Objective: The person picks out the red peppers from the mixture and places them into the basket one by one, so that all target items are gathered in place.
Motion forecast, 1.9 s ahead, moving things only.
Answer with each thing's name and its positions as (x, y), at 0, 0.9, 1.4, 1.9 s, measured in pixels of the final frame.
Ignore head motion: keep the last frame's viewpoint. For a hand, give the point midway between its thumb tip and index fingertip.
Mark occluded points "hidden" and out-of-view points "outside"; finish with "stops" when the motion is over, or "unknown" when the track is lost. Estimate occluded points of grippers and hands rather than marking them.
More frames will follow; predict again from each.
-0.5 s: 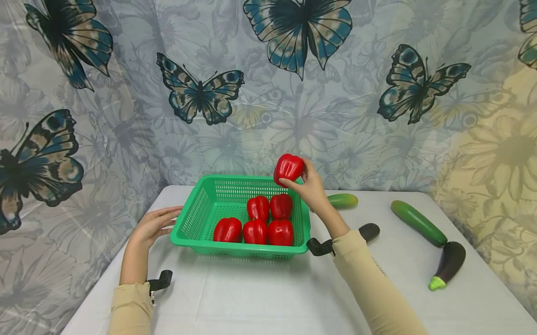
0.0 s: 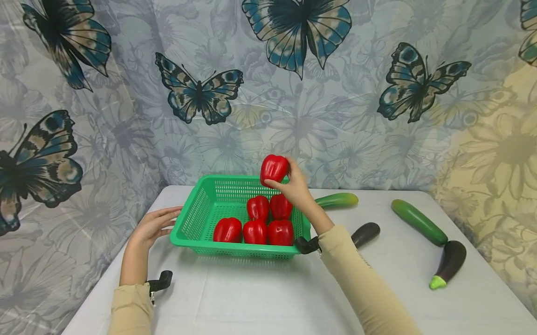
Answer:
red bell pepper: (274, 170) (251, 178) (239, 187) hidden
right hand: (286, 168) (260, 177) (250, 184) unknown

